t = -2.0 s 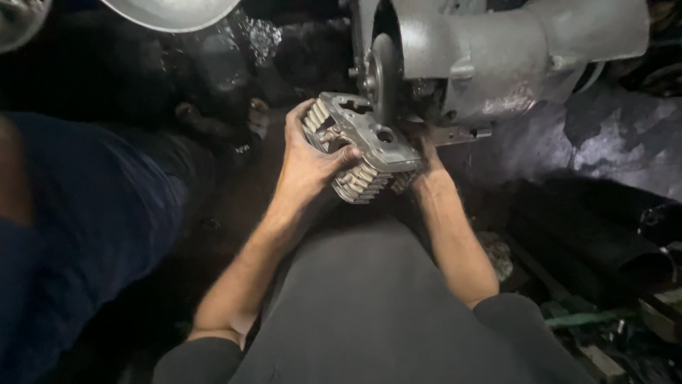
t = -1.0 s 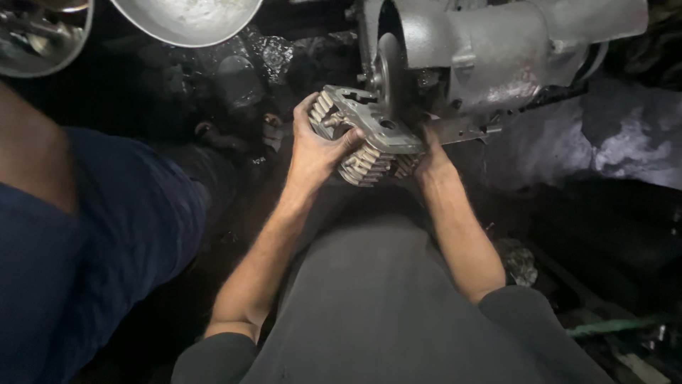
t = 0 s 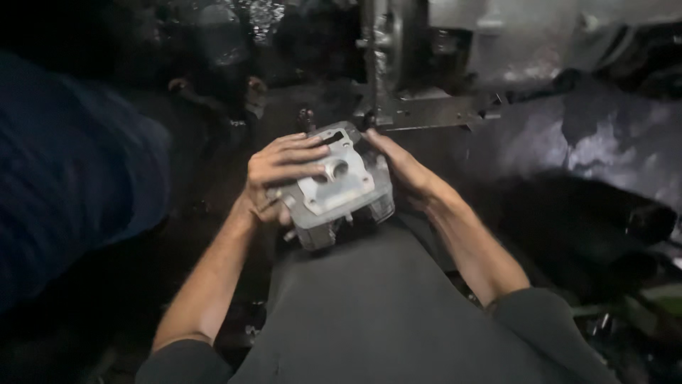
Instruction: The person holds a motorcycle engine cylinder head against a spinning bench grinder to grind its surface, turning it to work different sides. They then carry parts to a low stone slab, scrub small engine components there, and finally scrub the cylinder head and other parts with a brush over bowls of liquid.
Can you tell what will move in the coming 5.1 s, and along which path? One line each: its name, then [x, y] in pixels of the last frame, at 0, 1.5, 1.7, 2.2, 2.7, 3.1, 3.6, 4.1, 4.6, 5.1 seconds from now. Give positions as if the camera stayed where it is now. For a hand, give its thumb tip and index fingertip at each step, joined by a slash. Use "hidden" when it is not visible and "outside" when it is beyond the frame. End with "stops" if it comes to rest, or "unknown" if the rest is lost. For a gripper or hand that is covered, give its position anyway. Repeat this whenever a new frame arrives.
finned metal engine cylinder head: [337, 187] [402, 145] [409, 158] [429, 218] [364, 165] [374, 140] [427, 171] [412, 201] [362, 143] [390, 146]
left hand: [291, 218]/[319, 167] [376, 145]/[370, 103] [385, 147]/[383, 114] [388, 186]/[430, 176] [327, 182]/[332, 131] [343, 139]/[340, 92] [399, 156]/[405, 120] [360, 138]/[402, 148] [330, 175]/[316, 97] [365, 142]/[362, 95]
right hand: [374, 135]/[350, 145] [435, 156]/[408, 142] [443, 173]/[419, 153] [529, 248]/[494, 212] [407, 131]/[384, 122] [421, 122]/[392, 110] [472, 179]/[456, 160] [511, 203]/[506, 161] [407, 132]/[391, 107] [435, 149]/[420, 126]

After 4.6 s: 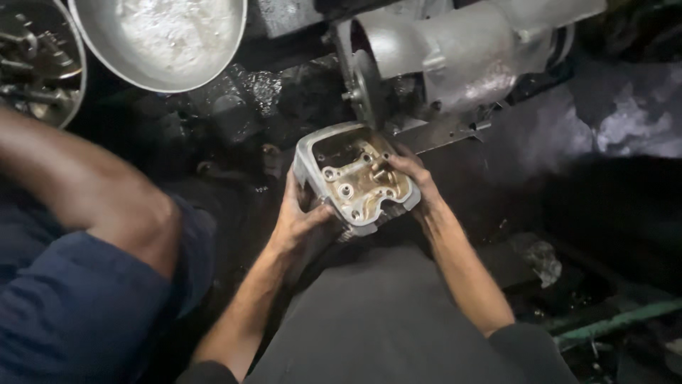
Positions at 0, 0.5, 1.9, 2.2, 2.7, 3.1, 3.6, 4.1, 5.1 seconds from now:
finned metal engine cylinder head: [356, 179] [383, 176] [343, 178] [361, 179] [399, 192] [426, 216] [360, 176] [356, 172] [366, 171]
left hand: [330, 213]/[308, 151] [356, 177]/[347, 139] [322, 219]/[301, 160] [338, 203]/[325, 155] [370, 194]/[367, 164] [399, 229]/[397, 176] [351, 166]/[338, 143] [354, 157]/[336, 133] [364, 157]/[347, 134]
right hand: [393, 160]/[378, 142] [424, 168]/[408, 151] [379, 167]/[354, 162] [401, 181]/[378, 157] [434, 193]/[420, 181] [490, 249]/[488, 179] [411, 160]/[383, 152] [411, 159]/[381, 153] [421, 159]/[392, 152]

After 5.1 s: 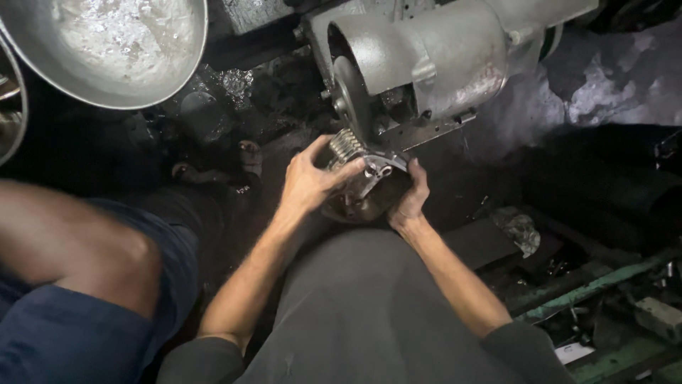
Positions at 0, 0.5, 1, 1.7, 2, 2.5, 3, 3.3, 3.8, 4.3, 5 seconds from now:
finned metal engine cylinder head: [362, 176] [349, 170] [348, 175] [356, 179] [346, 172] [365, 182] [355, 178] [384, 191] [392, 259] [360, 241] [467, 239]
left hand: [362, 165]/[341, 141] [340, 160]/[318, 138] [346, 173]/[321, 142] [356, 176]/[327, 145] [341, 158]/[316, 136] [360, 174]/[337, 146] [348, 154]/[329, 138] [377, 196]/[361, 159] [347, 282]/[363, 219] [295, 203]/[341, 207] [468, 324]/[470, 276]
right hand: [417, 159]/[386, 153] [398, 146]/[370, 143] [398, 158]/[363, 150] [407, 160]/[377, 153] [394, 149]/[366, 144] [417, 162]/[385, 156] [404, 151]/[367, 150] [436, 183]/[411, 164] [419, 295]/[432, 233] [390, 236]/[396, 203] [492, 243]/[465, 244]

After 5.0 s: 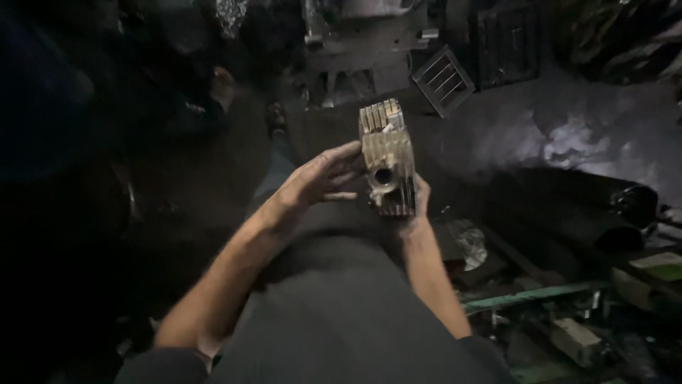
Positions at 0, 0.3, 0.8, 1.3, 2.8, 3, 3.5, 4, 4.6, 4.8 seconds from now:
finned metal engine cylinder head: [387, 160] [382, 172] [283, 164] [149, 237] [67, 291] [48, 288] outside outside [42, 71] [83, 37]
left hand: [322, 160]/[356, 144] [359, 202]/[367, 177] [305, 240]/[291, 202] [180, 263]/[146, 233] [50, 248]/[54, 243] [40, 262]/[46, 256] outside/[9, 248] outside outside/[32, 50] [71, 25]/[91, 35]
right hand: [412, 169]/[384, 166] [399, 183]/[379, 175] [320, 180]/[335, 157] [162, 242]/[175, 202] [30, 225]/[34, 219] outside outside outside outside/[13, 220] [24, 207]/[38, 207]

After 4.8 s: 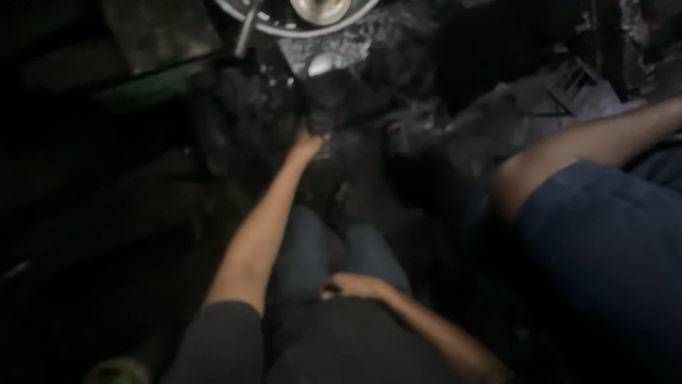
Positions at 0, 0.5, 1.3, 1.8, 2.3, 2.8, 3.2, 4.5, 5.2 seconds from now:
finned metal engine cylinder head: [323, 123] [325, 78] [329, 75] [330, 92] [329, 90] [326, 83] [325, 98] [321, 88] [328, 61]
left hand: [322, 115]/[323, 119] [345, 80]/[344, 72] [321, 55]/[318, 37] [323, 67]/[321, 52] [320, 65]/[321, 52] [316, 67]/[319, 46] [317, 74]/[317, 60] [322, 77]/[310, 53] [324, 46]/[313, 32]
right hand: [323, 299]/[321, 296] [355, 131]/[359, 115] [331, 53]/[333, 35] [331, 77]/[338, 52] [332, 78]/[328, 59] [330, 69]/[335, 45] [328, 81]/[334, 59] [328, 74]/[331, 51] [332, 53]/[337, 31]

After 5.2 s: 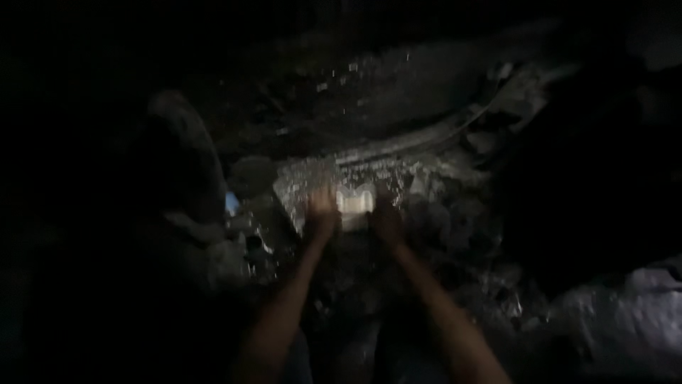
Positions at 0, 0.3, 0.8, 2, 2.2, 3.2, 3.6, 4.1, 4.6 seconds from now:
finned metal engine cylinder head: [355, 209] [357, 264] [358, 263] [355, 204] [360, 265] [362, 274] [363, 244] [364, 248] [370, 250]
left hand: [348, 191]/[333, 175] [340, 233]/[344, 219] [344, 230]/[345, 220] [342, 190]/[339, 179] [343, 227]/[346, 217] [345, 241]/[345, 231] [346, 209]/[347, 201] [347, 211]/[346, 215] [356, 214]/[350, 212]
right hand: [362, 198]/[368, 168] [371, 235]/[366, 222] [372, 242]/[375, 212] [369, 198]/[371, 164] [373, 236]/[374, 197] [385, 237]/[375, 226] [375, 226]/[378, 193] [373, 221]/[383, 194] [380, 223]/[384, 195]

